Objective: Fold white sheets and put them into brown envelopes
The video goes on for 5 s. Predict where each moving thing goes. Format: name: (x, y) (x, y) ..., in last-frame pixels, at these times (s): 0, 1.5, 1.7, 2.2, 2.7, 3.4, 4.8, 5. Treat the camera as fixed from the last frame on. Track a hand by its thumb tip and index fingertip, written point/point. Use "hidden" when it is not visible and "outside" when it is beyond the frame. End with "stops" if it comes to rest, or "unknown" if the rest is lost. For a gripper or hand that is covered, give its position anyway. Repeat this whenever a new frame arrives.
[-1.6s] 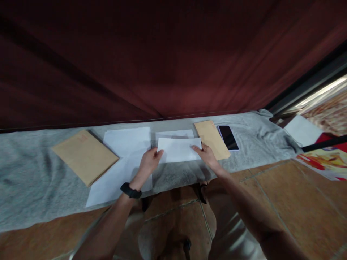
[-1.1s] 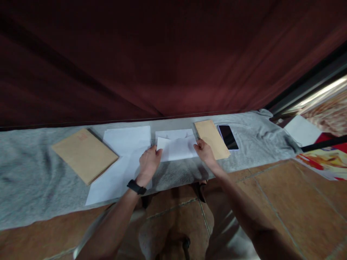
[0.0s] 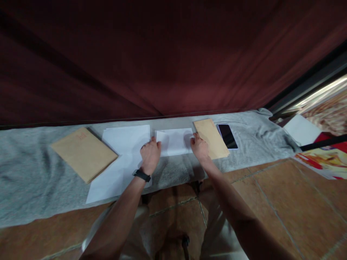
left hand: (158, 143)/(154, 142) (158, 140)/(155, 141) (158, 140)/(155, 141) (157, 139)/(154, 136) (177, 147)/(172, 138) (171, 149)/(165, 139) (174, 140)/(172, 132) (174, 140)/(172, 132)
right hand: (193, 140)/(194, 136) (184, 138)/(184, 132) (175, 144)/(175, 136) (174, 145)/(175, 136) (176, 145)/(174, 137) (182, 143)/(184, 134) (176, 139)/(175, 133) (181, 139)/(180, 132)

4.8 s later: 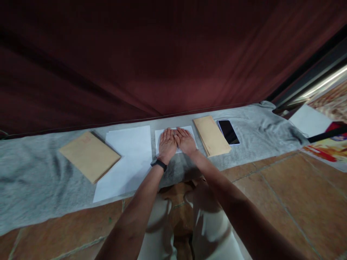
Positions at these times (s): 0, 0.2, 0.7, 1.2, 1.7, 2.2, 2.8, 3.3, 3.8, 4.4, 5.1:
left hand: (174, 139)/(172, 131) (174, 139)/(171, 131) (165, 144)/(170, 131) (173, 145)/(174, 138) (165, 149)/(169, 139) (176, 144)/(174, 135) (175, 149)/(174, 139) (169, 152)/(166, 141) (172, 155)/(172, 143) (174, 157)/(179, 150) (172, 156)/(179, 150)
right hand: (176, 137)/(175, 132) (180, 138)/(180, 131) (186, 139)/(186, 132) (179, 144)/(176, 137) (186, 142)/(184, 135) (182, 143)/(180, 135) (178, 146)/(176, 137) (184, 147)/(183, 138) (189, 144)/(188, 136) (180, 138)/(177, 132) (180, 130)/(182, 128)

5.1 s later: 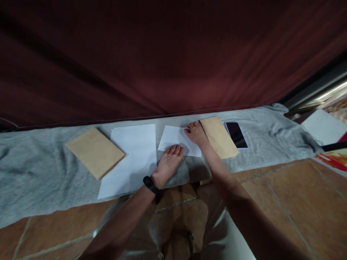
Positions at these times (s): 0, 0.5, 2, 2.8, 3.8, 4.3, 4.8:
left hand: (177, 157)/(185, 151) (170, 153)/(177, 145) (169, 158)/(170, 149) (179, 150)/(170, 138) (177, 148)/(173, 137) (178, 171)/(183, 158) (176, 164)/(182, 159)
right hand: (186, 129)/(188, 128) (194, 135)/(194, 137) (179, 156)/(175, 146) (187, 150)/(187, 139) (190, 154)/(189, 142) (190, 169)/(183, 154) (192, 165)/(182, 155)

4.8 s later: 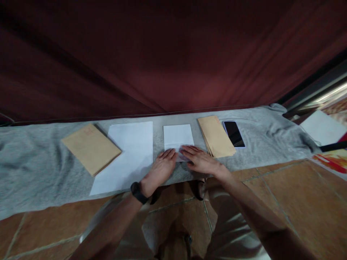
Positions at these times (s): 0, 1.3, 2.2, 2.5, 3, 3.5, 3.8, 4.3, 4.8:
left hand: (172, 161)/(179, 157) (165, 145)/(163, 149) (165, 143)/(165, 146) (167, 145)/(165, 146) (165, 141)/(165, 145) (166, 139)/(166, 143) (166, 139)/(166, 142) stops
right hand: (188, 164)/(179, 153) (194, 144)/(196, 149) (193, 141)/(193, 146) (193, 140)/(193, 145) (193, 138)/(193, 142) (193, 136)/(193, 139) (193, 135)/(193, 139) stops

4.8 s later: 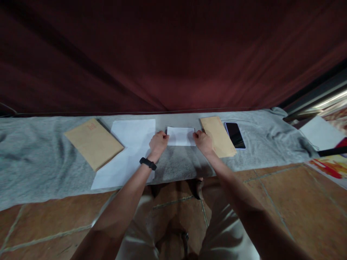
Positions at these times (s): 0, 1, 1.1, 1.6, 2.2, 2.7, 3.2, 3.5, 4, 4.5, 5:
left hand: (168, 136)/(166, 138) (168, 136)/(166, 136) (168, 136)/(166, 135) (168, 137)/(166, 133) (177, 145)/(179, 140) (175, 146)/(179, 137) (174, 144)/(171, 135) (174, 144)/(172, 135) (173, 143)/(172, 134) (177, 143)/(176, 134) (179, 143)/(175, 132)
right hand: (195, 134)/(196, 136) (185, 138)/(185, 133) (181, 141)/(180, 133) (179, 143)/(179, 135) (182, 144)/(179, 135) (182, 143)/(181, 134) (191, 142)/(191, 133) (190, 142)/(189, 133) (180, 145)/(181, 136) (184, 143)/(185, 135) (189, 145)/(194, 136)

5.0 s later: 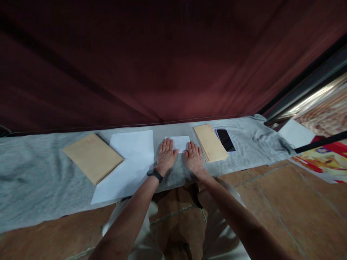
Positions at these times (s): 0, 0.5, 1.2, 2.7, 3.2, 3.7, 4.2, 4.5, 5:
left hand: (176, 150)/(172, 141) (175, 148)/(173, 139) (173, 147)/(169, 138) (172, 157)/(166, 147) (178, 149)/(179, 140) (180, 150)/(179, 140) (177, 147)/(176, 139) unknown
right hand: (186, 152)/(189, 144) (178, 147)/(178, 140) (186, 146)/(188, 138) (186, 150)/(187, 141) (181, 151)/(179, 143) (185, 150)/(187, 141) (180, 148)/(180, 140) (181, 147)/(183, 139) (184, 147)/(187, 139)

